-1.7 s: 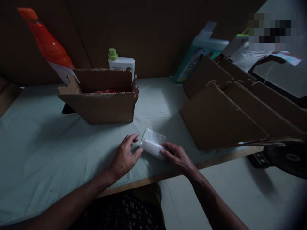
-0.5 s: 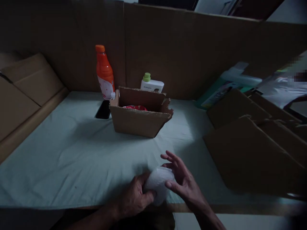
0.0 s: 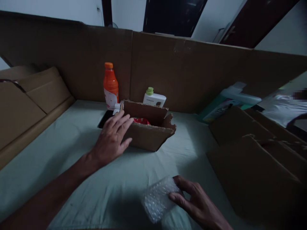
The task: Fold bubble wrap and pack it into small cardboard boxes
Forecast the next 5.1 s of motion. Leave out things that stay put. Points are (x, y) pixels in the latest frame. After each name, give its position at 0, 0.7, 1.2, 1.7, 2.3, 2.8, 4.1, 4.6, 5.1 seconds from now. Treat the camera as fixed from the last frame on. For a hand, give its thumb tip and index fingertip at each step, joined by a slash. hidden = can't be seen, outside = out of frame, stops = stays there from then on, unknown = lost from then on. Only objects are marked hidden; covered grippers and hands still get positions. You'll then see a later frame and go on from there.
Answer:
small bubble wrap sheet: (159, 198) (163, 139) (147, 137) (149, 139) (151, 140) (167, 149) (94, 169) hidden hidden
small cardboard box with red packets: (145, 128) (128, 148) (120, 149) (119, 150) (132, 148) (146, 156) (73, 152) (52, 127) (56, 103)
left hand: (130, 138)/(135, 122) (109, 170)/(121, 171) (107, 174)/(118, 175) (110, 174)/(119, 168) (111, 165)/(106, 151) (119, 179)/(113, 158) unknown
right hand: (168, 192)/(172, 193) (172, 139)/(179, 137) (146, 134)/(149, 133) (147, 135)/(153, 139) (154, 163)/(157, 150) (173, 177)/(176, 178) (93, 182)/(95, 173) (72, 153)/(78, 136) (68, 128)/(77, 114)

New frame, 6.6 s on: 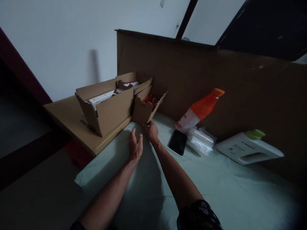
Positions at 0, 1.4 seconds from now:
small cardboard box with red packets: (148, 107) (160, 120)
left hand: (139, 135)/(135, 129) (152, 155)/(150, 147)

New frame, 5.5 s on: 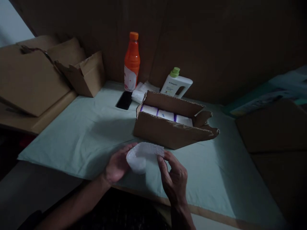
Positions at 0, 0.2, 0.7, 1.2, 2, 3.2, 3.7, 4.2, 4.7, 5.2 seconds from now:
small cardboard box with white and purple packs: (170, 123) (170, 123) (170, 123) (170, 123) (170, 123) (170, 123) (170, 123) (170, 123) (173, 126) (159, 125)
bubble wrap strip: (143, 157) (136, 155) (158, 167) (147, 157) (146, 159) (178, 107) (169, 115) (170, 118) (172, 116) (155, 115)
right hand: (159, 157)/(154, 154) (157, 157)/(153, 155) (195, 163)/(189, 161) (178, 164)/(187, 155) (173, 163)/(173, 161) (213, 114)/(205, 112) (195, 127)/(190, 127) (184, 119)/(181, 123) (188, 140)/(189, 133) (172, 137)/(175, 133)

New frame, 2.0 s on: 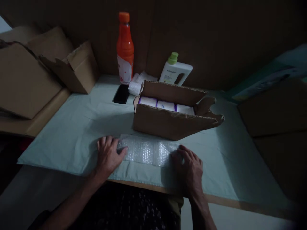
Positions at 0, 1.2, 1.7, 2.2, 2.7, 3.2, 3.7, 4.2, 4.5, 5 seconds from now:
small cardboard box with white and purple packs: (172, 112) (172, 112) (172, 112) (172, 112) (174, 115) (159, 115) (44, 100) (40, 93) (38, 96) (38, 96)
bubble wrap strip: (148, 152) (179, 94) (169, 105) (171, 108) (172, 106) (155, 106) (50, 92) (50, 88) (49, 89) hidden
left hand: (123, 145)/(120, 142) (143, 86)/(150, 85) (147, 98)/(153, 96) (158, 105)/(157, 112) (143, 120)/(138, 102) (132, 130)/(124, 111) (54, 130)/(34, 123) (66, 126)/(47, 120) (65, 127)/(51, 122) (93, 139)/(85, 128)
right hand: (176, 153)/(175, 151) (218, 99)/(208, 98) (198, 115)/(192, 116) (185, 108)/(183, 112) (191, 129)/(191, 122) (174, 128)/(176, 123) (80, 106)/(82, 98) (79, 113)/(75, 103) (82, 121)/(74, 116) (98, 155)/(96, 149)

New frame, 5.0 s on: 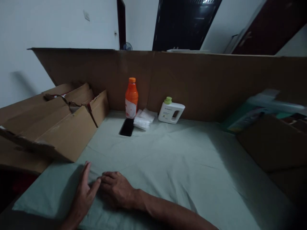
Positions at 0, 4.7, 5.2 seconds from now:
bubble wrap strip: hidden (129, 155) (120, 176)
left hand: (97, 175)/(90, 163) (123, 160)/(121, 159) (114, 182)/(113, 179)
right hand: (100, 197)/(98, 189) (210, 156)/(204, 153) (162, 177)/(157, 163)

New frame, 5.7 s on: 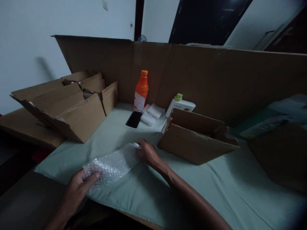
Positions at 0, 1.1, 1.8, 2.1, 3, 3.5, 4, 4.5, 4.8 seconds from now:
small cardboard box with flat red packet: (197, 137) (188, 136) (178, 129) stops
bubble wrap strip: (113, 166) (175, 178) (173, 177) (174, 179) (171, 184) (167, 209) (167, 189) (163, 177) (162, 177)
left hand: (101, 173)/(101, 170) (160, 146)/(160, 135) (150, 182)/(157, 172) (147, 157)/(149, 146) (138, 165)/(139, 166) (164, 150)/(169, 149) (148, 221)/(164, 198) (150, 190)/(154, 172) (149, 191)/(153, 173)
right hand: (139, 150)/(137, 148) (193, 154)/(193, 149) (179, 184)/(174, 173) (212, 179)/(211, 171) (211, 192)/(211, 193) outside outside/(175, 213) (176, 225)/(169, 204) (172, 217)/(164, 205)

